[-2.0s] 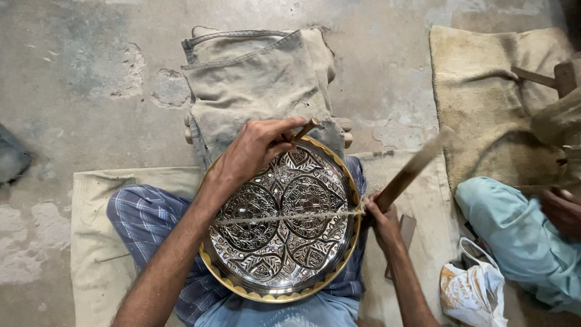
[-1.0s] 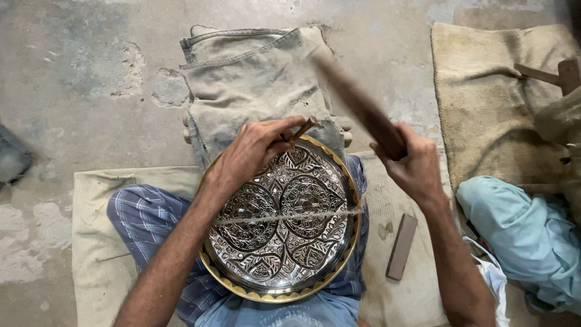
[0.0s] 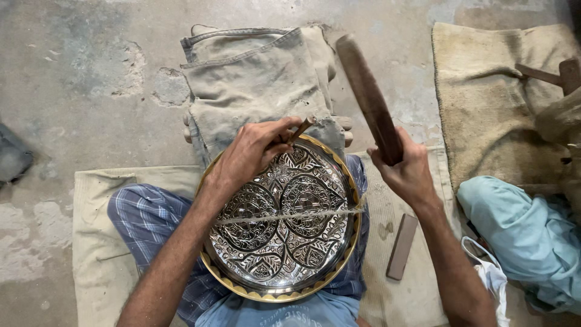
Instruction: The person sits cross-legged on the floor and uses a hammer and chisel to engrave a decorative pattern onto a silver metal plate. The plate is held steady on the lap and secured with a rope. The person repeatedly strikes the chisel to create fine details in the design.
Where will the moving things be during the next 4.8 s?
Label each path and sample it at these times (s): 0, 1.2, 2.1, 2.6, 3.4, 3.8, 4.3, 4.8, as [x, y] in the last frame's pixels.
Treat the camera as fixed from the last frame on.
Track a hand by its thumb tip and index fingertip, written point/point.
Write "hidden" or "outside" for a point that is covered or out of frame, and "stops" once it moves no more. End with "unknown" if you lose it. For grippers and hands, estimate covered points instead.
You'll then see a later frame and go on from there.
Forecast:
wooden mallet stick: [373, 107] [360, 114] [365, 114] [395, 97] [374, 118] [366, 124] [358, 130] [362, 132]
right hand: [372, 153]/[382, 137] [381, 144]/[385, 121] [372, 151]/[386, 120] [377, 143]/[388, 124] [379, 153]/[378, 125] [391, 149]/[394, 129] [387, 149]/[383, 136] [385, 150]/[381, 136]

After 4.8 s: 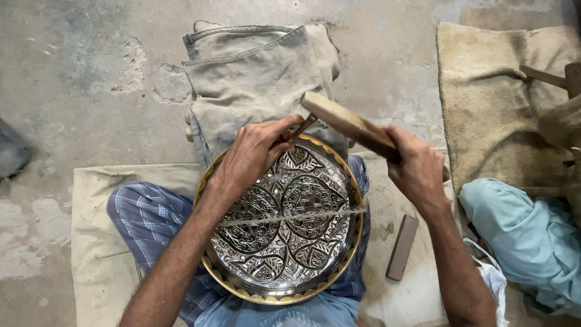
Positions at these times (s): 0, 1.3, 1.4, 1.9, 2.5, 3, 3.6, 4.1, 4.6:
wooden mallet stick: [363, 133] [372, 129] [367, 124] [373, 123] [391, 109] [392, 109] [395, 106] [408, 102] [373, 125]
right hand: [386, 151]/[383, 136] [386, 149]/[381, 128] [391, 141]/[389, 127] [397, 144]/[397, 126] [386, 143]/[393, 124] [380, 148]/[387, 128] [386, 149]/[392, 130] [385, 151]/[391, 134] [401, 151]/[397, 133]

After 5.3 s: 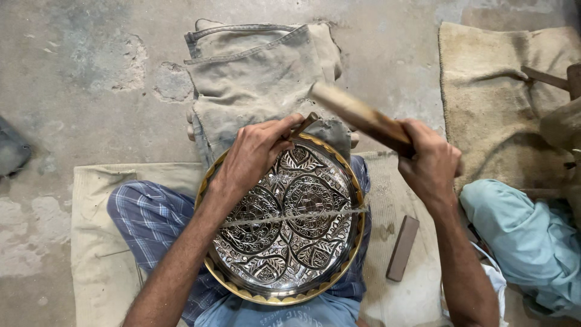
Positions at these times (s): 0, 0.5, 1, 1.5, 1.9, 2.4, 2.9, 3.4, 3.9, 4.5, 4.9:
wooden mallet stick: [377, 125] [378, 139] [382, 132] [376, 126] [375, 137] [372, 125] [392, 116] [387, 118] [377, 126] [400, 100] [380, 120]
right hand: [400, 142]/[398, 125] [404, 154]/[396, 135] [403, 142]/[400, 125] [401, 145]/[399, 128] [398, 156]/[393, 140] [391, 158]/[392, 120] [397, 150]/[409, 114] [398, 146]/[404, 109] [401, 148]/[396, 115] [392, 144]/[402, 111] [398, 141]/[398, 111]

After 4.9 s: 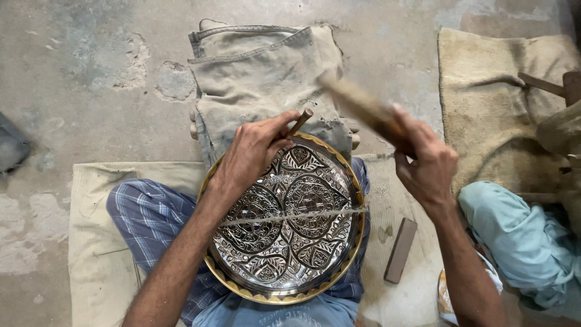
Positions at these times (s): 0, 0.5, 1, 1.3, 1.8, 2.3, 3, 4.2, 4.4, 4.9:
wooden mallet stick: [381, 121] [382, 120] [380, 127] [381, 119] [382, 120] [382, 125] [381, 124] [383, 123] [396, 111] [395, 106]
right hand: [399, 142]/[399, 112] [404, 143]/[403, 109] [403, 142]/[392, 117] [401, 142]/[400, 110] [406, 144]/[402, 108] [403, 142]/[391, 112] [406, 142]/[397, 111] [410, 144]/[399, 109] [400, 138]/[412, 101] [398, 134]/[411, 100]

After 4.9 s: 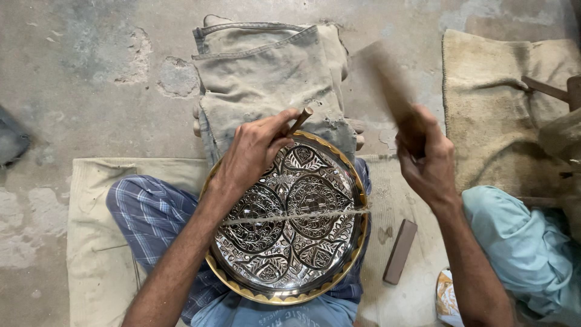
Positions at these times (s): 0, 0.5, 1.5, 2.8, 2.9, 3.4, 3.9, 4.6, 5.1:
wooden mallet stick: [399, 107] [387, 128] [416, 101] [386, 121] [384, 129] [391, 127] [387, 125] [387, 118] [380, 114]
left hand: [290, 142]/[298, 113] [290, 142]/[300, 113] [289, 142]/[297, 112] [288, 144]/[296, 111] [288, 142]/[297, 111] [289, 141]/[300, 114] [287, 140]/[295, 110] [284, 134]/[287, 107] [285, 139]/[293, 110]
right hand: [401, 136]/[416, 102] [411, 148]/[399, 114] [396, 140]/[412, 112] [398, 149]/[397, 116] [409, 142]/[398, 118] [410, 133]/[400, 114] [412, 138]/[400, 113] [408, 150]/[405, 111] [400, 145]/[401, 105]

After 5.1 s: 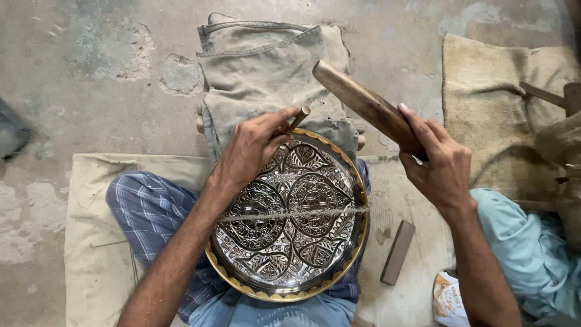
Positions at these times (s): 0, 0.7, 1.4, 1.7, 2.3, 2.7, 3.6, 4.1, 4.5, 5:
wooden mallet stick: [383, 116] [387, 122] [385, 120] [387, 110] [393, 103] [385, 112] [389, 97] [392, 86] [381, 114] [386, 110]
left hand: [289, 139]/[297, 111] [291, 140]/[297, 110] [288, 137]/[291, 108] [289, 138]/[294, 109] [288, 135]/[293, 108] [289, 135]/[290, 105] [285, 134]/[287, 105] stops
right hand: [402, 147]/[404, 108] [409, 133]/[405, 104] [407, 138]/[397, 107] [410, 143]/[410, 97] [402, 134]/[410, 94] [405, 124]/[396, 96] [409, 132]/[414, 87] [400, 117]/[411, 73] [400, 120]/[380, 96] [409, 119]/[392, 92]

